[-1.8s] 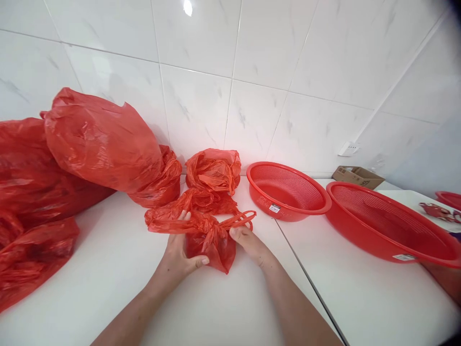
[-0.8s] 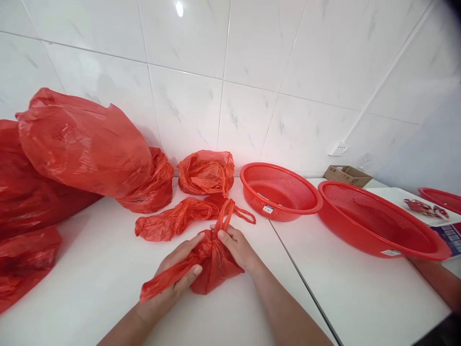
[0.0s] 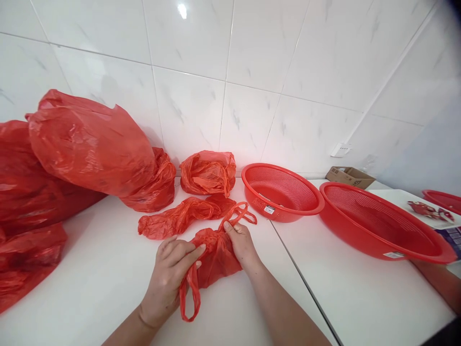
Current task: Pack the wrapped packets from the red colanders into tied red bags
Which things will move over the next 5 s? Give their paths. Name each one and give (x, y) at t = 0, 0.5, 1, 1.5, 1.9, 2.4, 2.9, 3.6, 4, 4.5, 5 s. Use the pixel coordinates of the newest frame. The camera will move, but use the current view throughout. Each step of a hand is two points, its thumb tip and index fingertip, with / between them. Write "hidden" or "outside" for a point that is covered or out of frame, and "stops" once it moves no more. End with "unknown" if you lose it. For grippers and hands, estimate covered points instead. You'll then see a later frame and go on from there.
small filled red bag with loop handles: (213, 258) (215, 260) (214, 265) (214, 264) (217, 257) (207, 257) (206, 274) (210, 279) (204, 283) (203, 286) (205, 281)
left hand: (192, 261)/(208, 247) (199, 262)/(203, 255) (203, 261)/(204, 265) (200, 253)/(198, 253) (203, 259)/(196, 271) (192, 245)/(190, 249) (192, 243)/(191, 251) (199, 260)/(207, 255) (195, 252)/(204, 256) (200, 256)/(208, 270) (199, 256)/(204, 257)
right hand: (226, 222)/(228, 236) (223, 229)/(216, 232) (222, 230)/(212, 233) (223, 229)/(214, 232) (229, 221)/(224, 221) (222, 232)/(216, 232) (208, 252)/(202, 258) (203, 245)/(203, 244) (206, 249)/(202, 236) (203, 262)/(194, 246) (210, 243)/(206, 243)

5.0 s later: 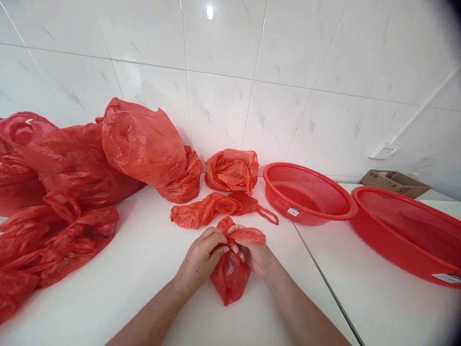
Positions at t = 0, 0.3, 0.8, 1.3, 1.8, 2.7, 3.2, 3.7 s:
small filled red bag with loop handles: (230, 269) (229, 269) (232, 271) (230, 265) (233, 262) (211, 281) (29, 271) (43, 280)
small tied red bag: (13, 293) (13, 293) (13, 293) (13, 293) (13, 293) (13, 293) (13, 293) outside
left hand: (225, 246)/(230, 248) (223, 240)/(227, 238) (224, 247)/(234, 251) (220, 248)/(220, 255) (222, 249)/(231, 247) (191, 285)/(201, 279) (2, 279)/outside (19, 289)/(6, 253)
right hand: (235, 236)/(231, 235) (231, 242)/(224, 240) (230, 243)/(230, 236) (234, 249)/(226, 239) (233, 239)/(232, 239) (225, 247)/(227, 257) (225, 249)/(224, 253) (224, 249)/(224, 251)

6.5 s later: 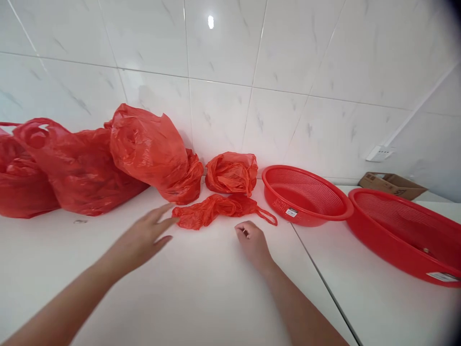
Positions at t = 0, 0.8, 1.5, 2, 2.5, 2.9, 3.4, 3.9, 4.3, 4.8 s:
thin red plastic bag: (241, 206) (244, 209) (248, 205) (246, 207) (227, 217) (243, 202) (230, 209) (230, 223) (225, 216) (224, 227)
crumpled empty red bag: (198, 213) (191, 204) (207, 177) (210, 190) (210, 190) (210, 186) (204, 192) stops
left hand: (167, 234)/(178, 220) (198, 209)/(206, 203) (222, 187)/(210, 174) (219, 213)/(223, 211) (211, 227)/(212, 204) (212, 203)/(211, 195) (235, 247)/(223, 214) (202, 234)/(205, 234) (188, 225)/(191, 217) (197, 220)/(194, 225)
right hand: (240, 231)/(237, 231) (253, 224)/(253, 230) (253, 223)/(254, 229) (251, 223)/(254, 229) (233, 229)/(244, 239) (259, 209)/(257, 220) (242, 227)/(237, 228) (254, 226)/(258, 229) (266, 221)/(261, 215) (257, 221)/(256, 219)

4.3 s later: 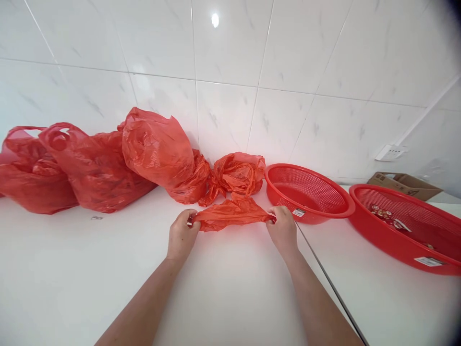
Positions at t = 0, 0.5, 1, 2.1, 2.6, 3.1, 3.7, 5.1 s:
thin red plastic bag: (232, 214) (233, 227) (244, 245) (241, 246) (253, 264) (256, 242) (257, 231) (259, 248)
left hand: (197, 222)/(199, 215) (205, 217)/(203, 223) (200, 225)/(196, 229) (201, 227)/(202, 228) (229, 242)/(236, 242) unknown
right hand: (272, 219)/(267, 213) (263, 220)/(262, 218) (276, 255)/(270, 256) (257, 262)/(244, 263) (267, 303)/(267, 314) (253, 244)/(245, 235) (262, 229)/(261, 212) (315, 212)/(314, 215)

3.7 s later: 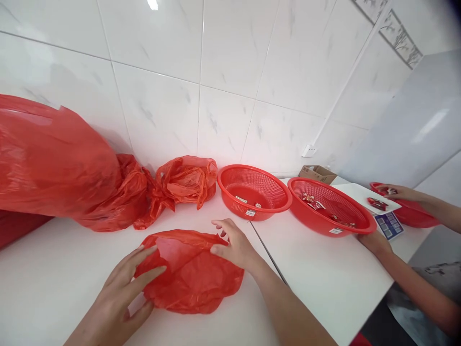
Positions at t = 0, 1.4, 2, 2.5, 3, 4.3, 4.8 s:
thin red plastic bag: (190, 271) (189, 301) stops
smaller red colander: (253, 192) (256, 192) (260, 203) (263, 205) (267, 208) (269, 207) (257, 218)
handful of wrapped packets: (248, 202) (248, 203) (251, 218) (251, 221) (251, 224) (252, 222) (263, 228)
left hand: (151, 290)/(165, 272) (134, 263)/(142, 252) (135, 267)/(142, 258) (189, 213)/(191, 202) (231, 214)/(223, 201) (236, 202)/(225, 195) (144, 270)/(143, 247)
right hand: (213, 247)/(212, 225) (263, 213)/(263, 215) (264, 232)/(262, 237) (265, 244)/(261, 249) (265, 259)/(261, 273) (243, 217)/(247, 226) (258, 218)/(262, 223)

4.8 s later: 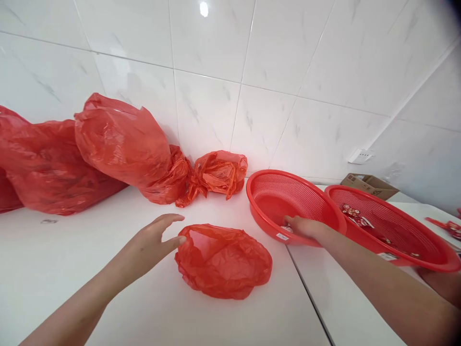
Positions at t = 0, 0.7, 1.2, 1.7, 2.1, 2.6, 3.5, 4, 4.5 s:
thin red plastic bag: (224, 260) (223, 262) (211, 258) (209, 261) (201, 240) (199, 243) (207, 235) (201, 264) (204, 237)
handful of wrapped packets: (288, 228) (284, 197) (208, 245) (206, 262) (205, 243) (202, 242) (207, 255) hidden hidden
left hand: (184, 234)/(183, 218) (192, 243)/(182, 223) (179, 247)/(174, 222) (182, 269)/(172, 244) (174, 219)/(169, 202) (171, 230)/(173, 225) (158, 202)/(157, 205) (114, 277)/(126, 220) (196, 234)/(197, 233)
right hand: (284, 218)/(288, 224) (280, 205)/(276, 199) (213, 259)/(210, 234) (244, 245)/(246, 233) (266, 238)/(260, 240) (263, 228)/(262, 225) (263, 219)/(267, 218) (291, 259)/(284, 220) (214, 235)/(217, 234)

